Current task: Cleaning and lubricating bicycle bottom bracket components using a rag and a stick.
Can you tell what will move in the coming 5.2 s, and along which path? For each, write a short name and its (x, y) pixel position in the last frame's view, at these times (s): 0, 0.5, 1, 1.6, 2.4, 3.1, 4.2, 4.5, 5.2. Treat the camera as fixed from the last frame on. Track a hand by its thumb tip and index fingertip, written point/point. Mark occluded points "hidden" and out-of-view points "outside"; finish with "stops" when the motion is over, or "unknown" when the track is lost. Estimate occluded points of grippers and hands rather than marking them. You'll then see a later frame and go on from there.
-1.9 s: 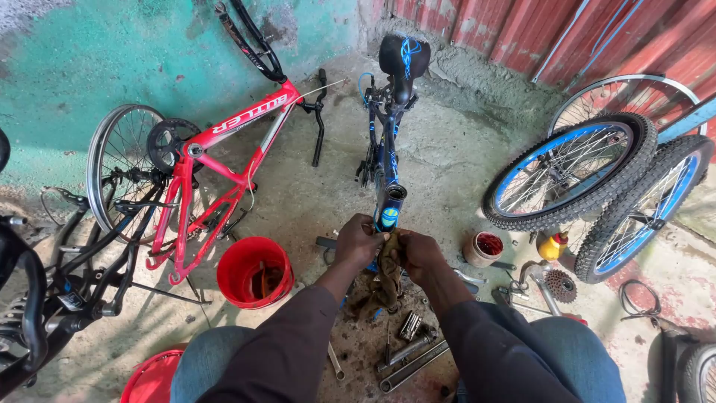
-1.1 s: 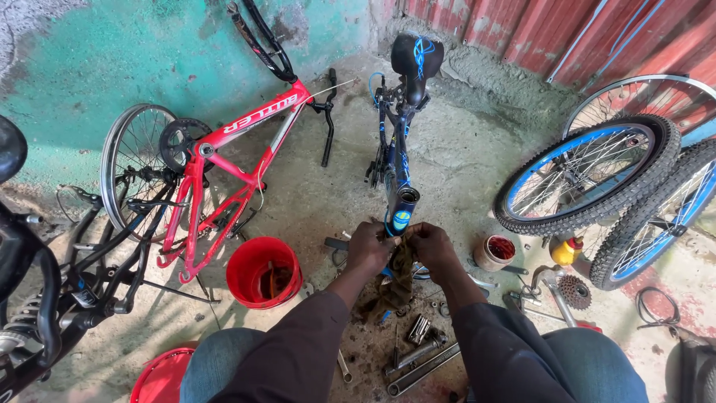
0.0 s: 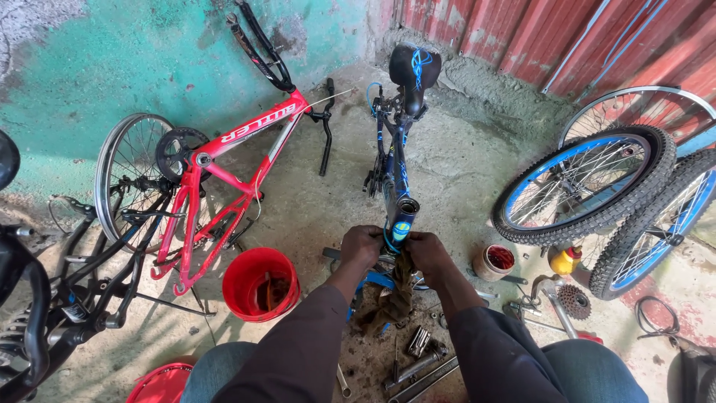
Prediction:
left hand: (381, 237)/(388, 233) (376, 237)/(381, 243) (374, 233)/(377, 238) (362, 231)/(367, 233) (373, 233)/(376, 226) (393, 247)/(398, 237) (392, 248)/(390, 237) stops
right hand: (403, 244)/(394, 244) (407, 252)/(403, 252) (411, 248)/(404, 251) (415, 244)/(406, 243) (423, 244)/(416, 252) (406, 247)/(400, 251) (404, 248)/(399, 247) (405, 241)/(398, 241) (410, 250)/(402, 259)

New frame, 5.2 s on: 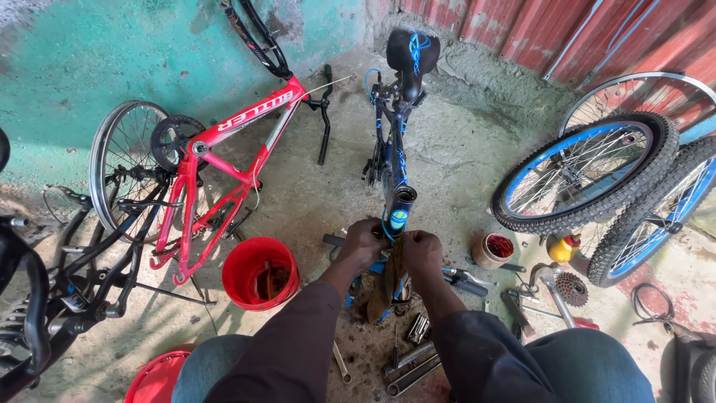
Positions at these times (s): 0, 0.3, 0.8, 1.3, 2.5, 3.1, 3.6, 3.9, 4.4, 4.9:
left hand: (392, 239)/(389, 229) (394, 236)/(390, 226) (395, 240)/(389, 226) (396, 263)/(396, 257) (380, 244)/(381, 242) (385, 244)/(389, 245) (380, 238)/(380, 238) (388, 243)/(389, 242) (379, 236)/(382, 236) (379, 224)/(382, 219)
right hand: (411, 239)/(403, 248) (413, 238)/(403, 239) (420, 251)/(410, 251) (418, 252)/(412, 250) (403, 248)/(404, 242) (400, 251)/(402, 242) stops

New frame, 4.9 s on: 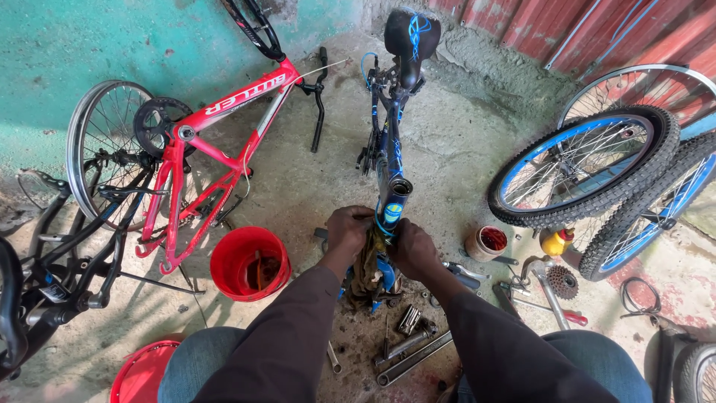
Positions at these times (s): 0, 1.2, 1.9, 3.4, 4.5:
left hand: (371, 215)/(374, 210) (373, 226)/(374, 218) (374, 218)/(374, 211) (373, 232)/(376, 231) (367, 231)/(370, 227)

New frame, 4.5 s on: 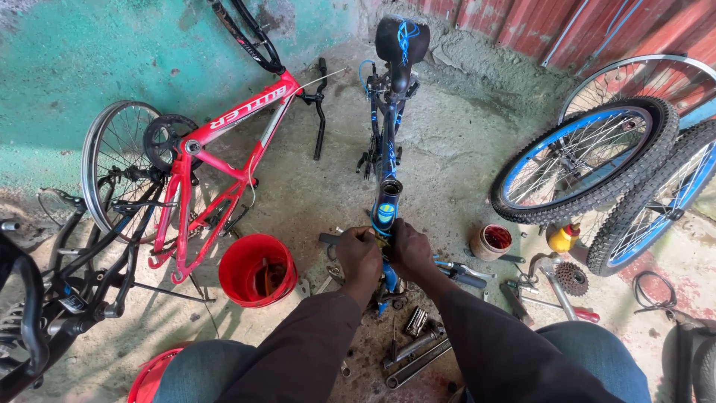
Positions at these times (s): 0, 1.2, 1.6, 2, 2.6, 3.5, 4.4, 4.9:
dirty olive-brown rag: (377, 280) (369, 277) (373, 290) (373, 281) (358, 271) (362, 303) stops
metal ball bearing ring: hidden hidden hidden hidden hidden hidden (340, 214) (359, 193)
left hand: (367, 233)/(370, 230) (381, 237)/(382, 232) (376, 232)/(373, 231) (385, 228)/(369, 219) (361, 231)/(356, 230) (380, 234)/(373, 220) (301, 182)/(352, 174) (289, 179)/(358, 152)
right hand: (383, 247)/(395, 233) (389, 248)/(399, 233) (384, 250)/(397, 234) (387, 248)/(398, 229) (387, 250)/(399, 235) (399, 234)/(399, 226) (416, 205)/(412, 202) (382, 195)/(384, 185)

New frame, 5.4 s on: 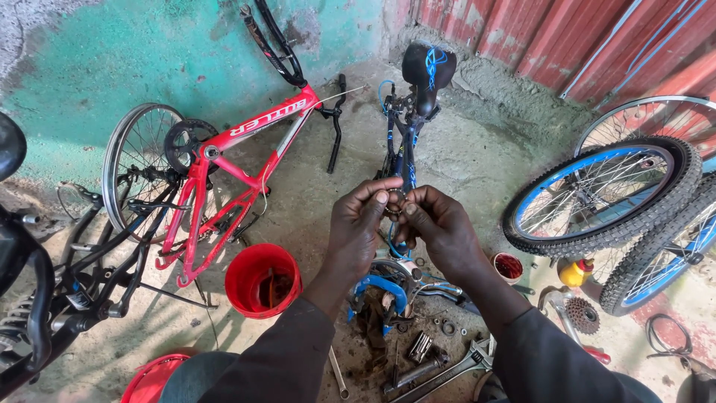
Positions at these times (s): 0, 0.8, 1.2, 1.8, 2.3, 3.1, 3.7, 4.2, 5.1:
dirty olive-brown rag: (374, 325) (374, 325) (374, 325) (374, 325) (374, 325) (374, 325) (374, 325) (374, 325) (376, 357)
metal ball bearing ring: (396, 203) (399, 203) (405, 206) (406, 205) (402, 213) (376, 210) (394, 208) (399, 208) (376, 310)
left hand: (385, 192)/(398, 178) (392, 195)/(399, 179) (396, 199)/(405, 186) (398, 199)/(406, 184) (395, 205)/(403, 193) (379, 203)/(395, 199) (380, 200)/(389, 200) (383, 206)/(391, 215) (378, 322)/(354, 331)
right hand: (407, 204)/(401, 211) (408, 206)/(407, 208) (410, 203)/(413, 215) (416, 197)/(405, 213) (409, 209)/(409, 218) (385, 233)/(395, 213) (404, 218)/(394, 213) (417, 210)/(407, 218) (386, 400)/(389, 398)

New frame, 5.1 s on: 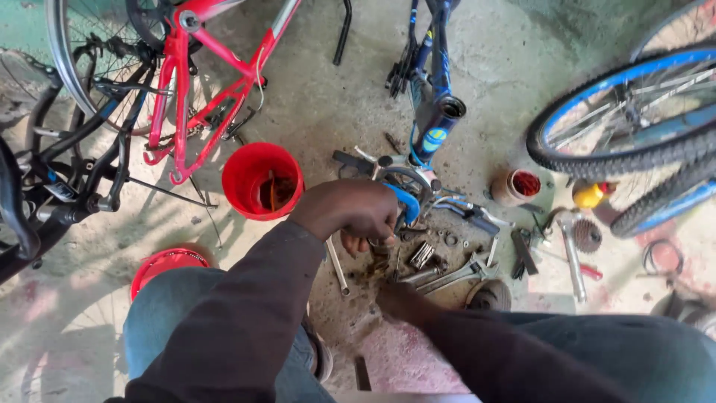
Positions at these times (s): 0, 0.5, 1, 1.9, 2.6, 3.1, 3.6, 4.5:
dirty olive-brown rag: (380, 269) (351, 262) (408, 327) (523, 230) (523, 220) (509, 217) (486, 206) (496, 209)
metal ball bearing ring: (396, 227) hidden hidden (462, 111) (495, 126) (483, 130) hidden hidden
left hand: (398, 240)/(370, 248) (420, 210)/(419, 225) (449, 227)/(434, 190) (453, 105)/(468, 101) (487, 109)/(500, 106) (478, 110)/(489, 106) (467, 107)/(474, 94) (476, 125)/(479, 137)
right hand: (388, 306)/(390, 305) (360, 271)/(359, 272) (476, 223)/(476, 204) (497, 136)/(500, 128) (521, 92)/(504, 137) (504, 113)/(492, 146) (490, 112)/(476, 130) (508, 110)/(485, 146)

